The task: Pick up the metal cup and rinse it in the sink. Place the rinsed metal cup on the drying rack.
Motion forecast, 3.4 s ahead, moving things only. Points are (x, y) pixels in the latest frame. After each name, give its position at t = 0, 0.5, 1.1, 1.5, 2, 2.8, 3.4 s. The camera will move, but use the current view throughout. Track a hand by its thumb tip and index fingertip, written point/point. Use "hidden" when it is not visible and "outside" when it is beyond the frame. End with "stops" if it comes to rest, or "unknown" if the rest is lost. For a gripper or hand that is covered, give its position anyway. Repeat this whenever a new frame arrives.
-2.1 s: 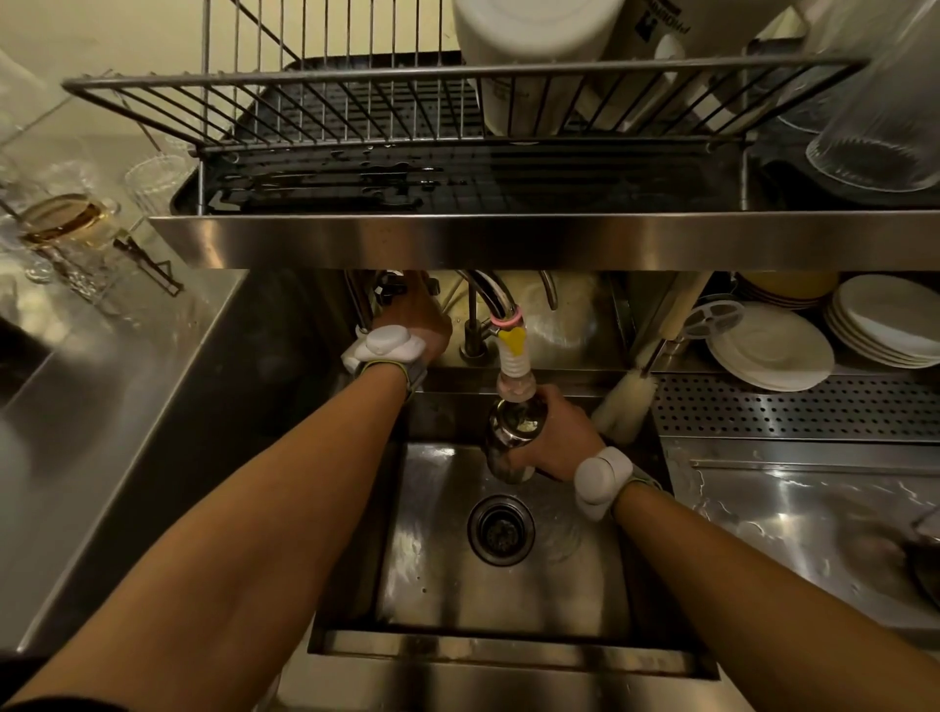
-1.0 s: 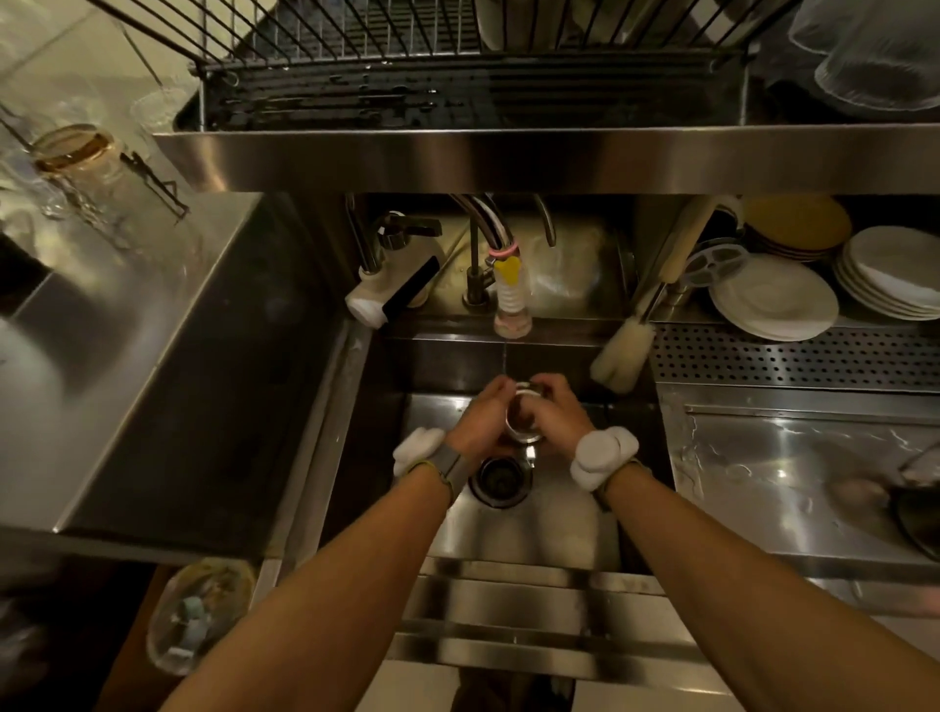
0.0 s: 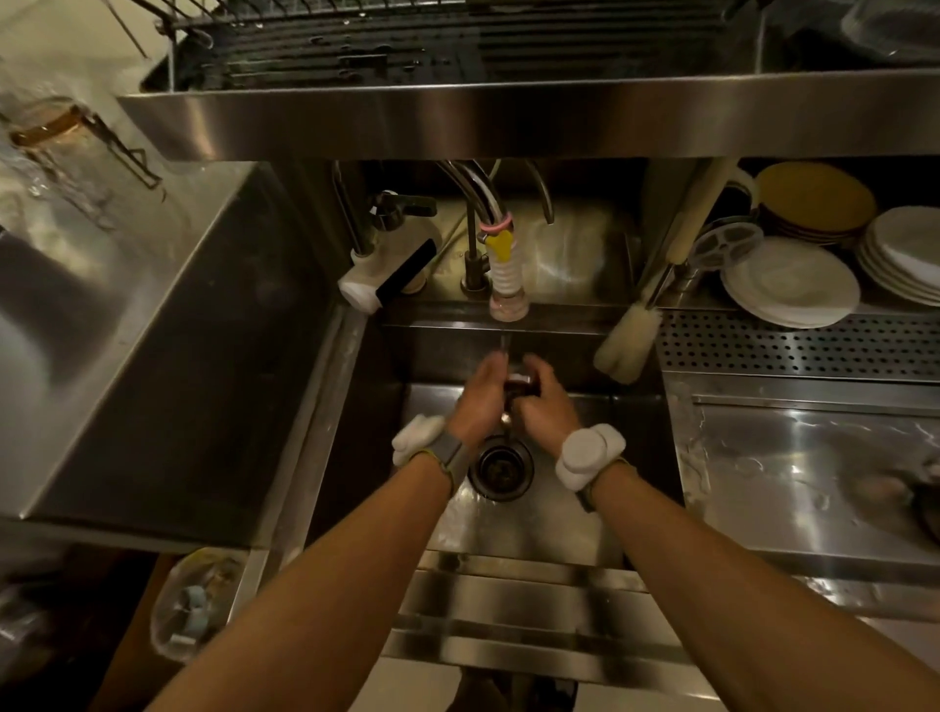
small stainless steel cup with handle: (515, 391) (515, 442) (577, 400) (766, 368) (787, 439) (791, 424) (791, 424)
large stainless steel cup with handle: (928, 509) (928, 509) (928, 509) (928, 509) (928, 509) (897, 484) (894, 436)
left hand: (500, 354)/(512, 364) (505, 375)/(529, 413) (570, 323)/(574, 368) (779, 285)/(756, 343) (823, 355)/(787, 406) outside outside
right hand: (507, 398)/(516, 360) (515, 426)/(508, 404) (584, 373)/(590, 358) (797, 328)/(765, 342) (818, 370)/(782, 396) outside outside

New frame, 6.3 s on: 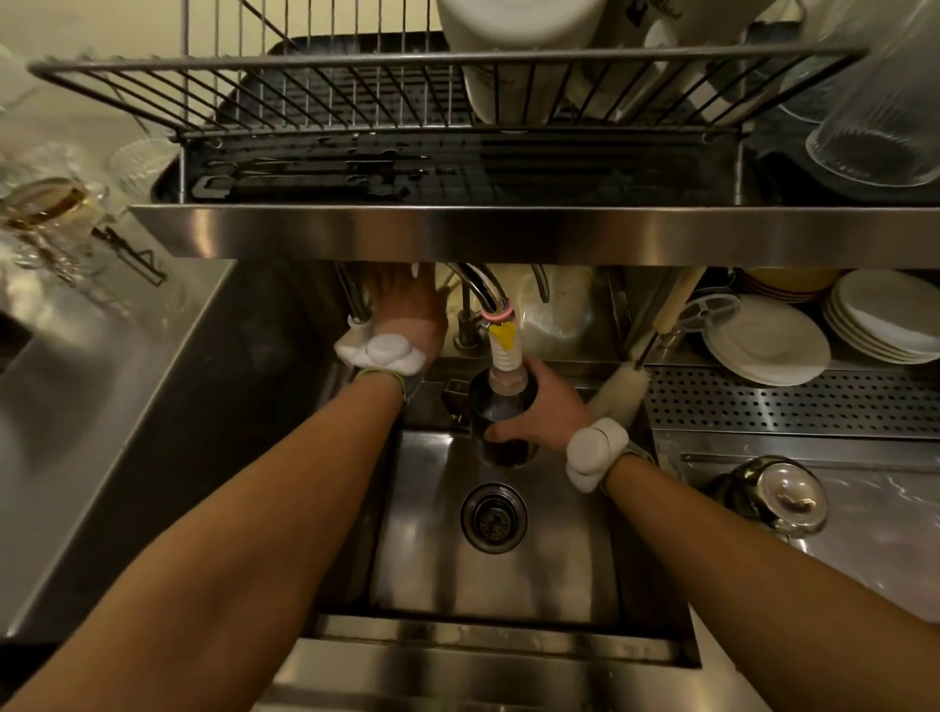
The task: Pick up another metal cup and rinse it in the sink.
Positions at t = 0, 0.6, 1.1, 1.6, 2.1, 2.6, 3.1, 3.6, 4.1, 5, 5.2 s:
large stainless steel cup with handle: (502, 417) (499, 430) (500, 420) (504, 426) (504, 436) (493, 437) (498, 424) (509, 419) (489, 426) (434, 426) (461, 417)
left hand: (435, 292)/(415, 268) (439, 395)/(457, 381) (429, 414)/(443, 382) (431, 427)/(443, 384) (420, 434)/(431, 403) (421, 429)/(427, 404) (428, 426)/(440, 394) (441, 423)/(446, 376) (472, 380)/(464, 400) (471, 399)/(457, 391) (471, 392)/(456, 401)
right hand: (484, 434)/(500, 368) (482, 442)/(505, 378) (481, 437)/(510, 375) (484, 442)/(509, 379) (485, 441)/(505, 385) (483, 443)/(504, 385) (483, 439)/(505, 377) (489, 431)/(513, 371) (498, 447)/(509, 380) (528, 450)/(536, 392) (527, 451)/(537, 390)

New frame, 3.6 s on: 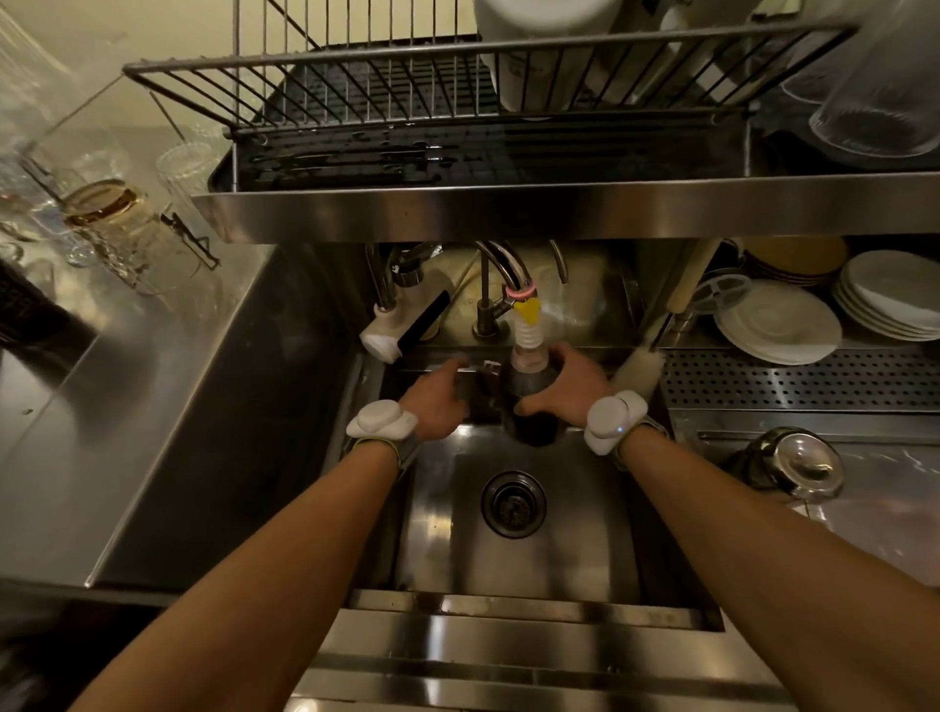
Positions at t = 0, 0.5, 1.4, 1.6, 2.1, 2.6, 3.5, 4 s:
large stainless steel cup with handle: (530, 399) (511, 406) (461, 405) (486, 397) (520, 410) (524, 397) (511, 390) (525, 388)
left hand: (465, 405)/(469, 361) (495, 362)/(487, 382) (495, 379)/(482, 372) (495, 373)/(480, 381) (476, 360)/(479, 388) (470, 351)/(466, 376) (447, 357)/(447, 389) (457, 349)/(461, 384)
right hand: (513, 410)/(533, 355) (521, 425)/(529, 364) (551, 428)/(556, 374) (549, 429)/(557, 373) (509, 427)/(529, 366) (511, 420)/(530, 354) (505, 413)/(521, 351) (513, 412)/(530, 348)

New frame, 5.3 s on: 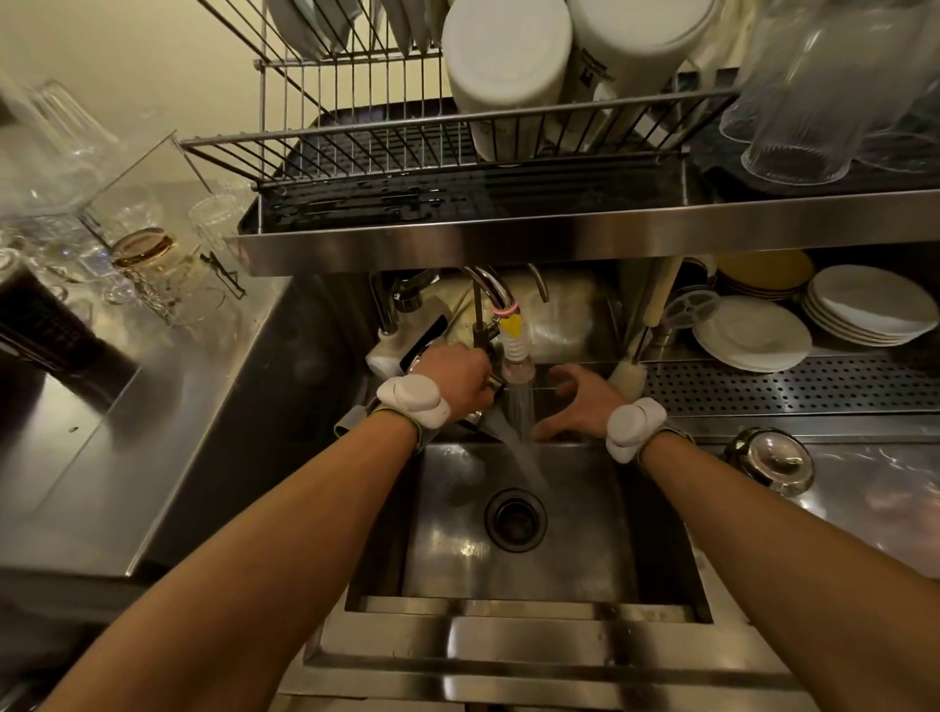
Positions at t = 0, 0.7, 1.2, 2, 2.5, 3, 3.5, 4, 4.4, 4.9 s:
large stainless steel cup with handle: (458, 407) (527, 418) (518, 407) (501, 393) (515, 382) (525, 391) (496, 421) (466, 413) (468, 407) (517, 409)
left hand: (493, 385)/(479, 380) (459, 375)/(459, 403) (451, 364)/(448, 391) (435, 373)/(432, 398) (441, 362)/(442, 391) (451, 351)/(459, 380) (491, 398)/(483, 424) (483, 392)/(466, 393) (484, 380)/(465, 385) (486, 378)/(491, 406)
right hand: (528, 433)/(552, 369) (508, 431)/(528, 375) (506, 422)/(516, 363) (498, 408)/(507, 354) (507, 397)/(519, 334) (514, 406)/(526, 342) (522, 445)/(543, 377) (529, 439)/(546, 383) (532, 441)/(547, 383) (506, 424)/(529, 368)

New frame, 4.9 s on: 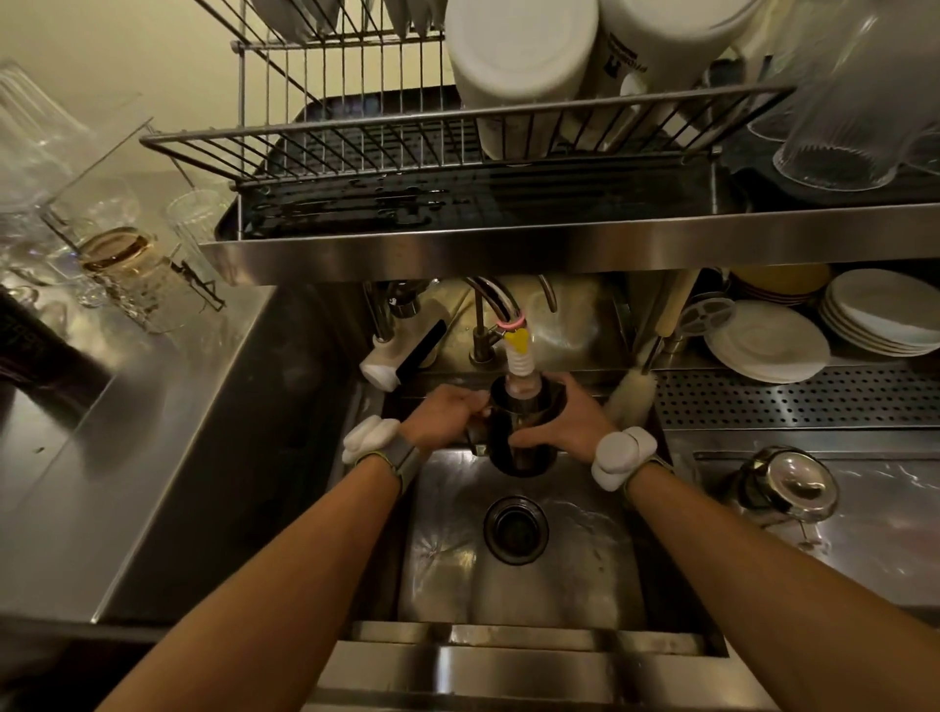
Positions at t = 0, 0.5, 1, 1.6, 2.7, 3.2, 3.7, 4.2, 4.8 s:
large stainless steel cup with handle: (521, 424) (520, 404) (517, 390) (513, 393) (528, 394) (498, 440) (476, 430) (442, 365) (514, 435)
left hand: (488, 391)/(494, 421) (438, 362)/(454, 398) (435, 350)/(451, 383) (431, 351)/(449, 389) (439, 352)/(457, 388) (491, 419)/(487, 445) (488, 416)/(466, 425) (481, 400)/(469, 404) (490, 410)/(493, 426)
right hand: (509, 443)/(534, 379) (510, 421)/(529, 355) (508, 408)/(529, 343) (504, 413)/(524, 347) (519, 412)/(536, 349) (532, 468)/(545, 399) (536, 470)/(553, 406) (530, 459)/(549, 400) (531, 470)/(564, 393)

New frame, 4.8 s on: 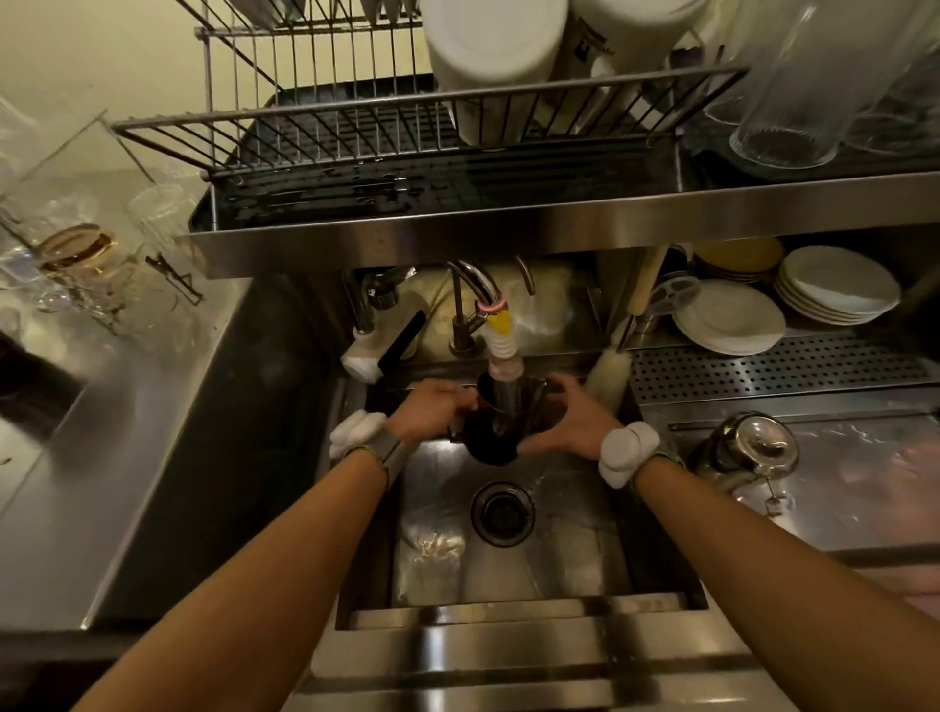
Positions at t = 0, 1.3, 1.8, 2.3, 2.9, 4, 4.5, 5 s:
left hand: (475, 394)/(479, 409) (462, 420)/(467, 393) (465, 378)/(473, 393) (504, 398)/(499, 406) (514, 400)/(504, 391) (513, 413)/(479, 409) (502, 416)/(502, 416) (419, 390)/(439, 414)
right hand: (518, 450)/(545, 375) (474, 420)/(502, 379) (482, 411)/(514, 379) (483, 439)/(494, 409) (497, 439)/(517, 391) (492, 431)/(507, 387) (539, 375)/(537, 401) (539, 367)/(526, 392)

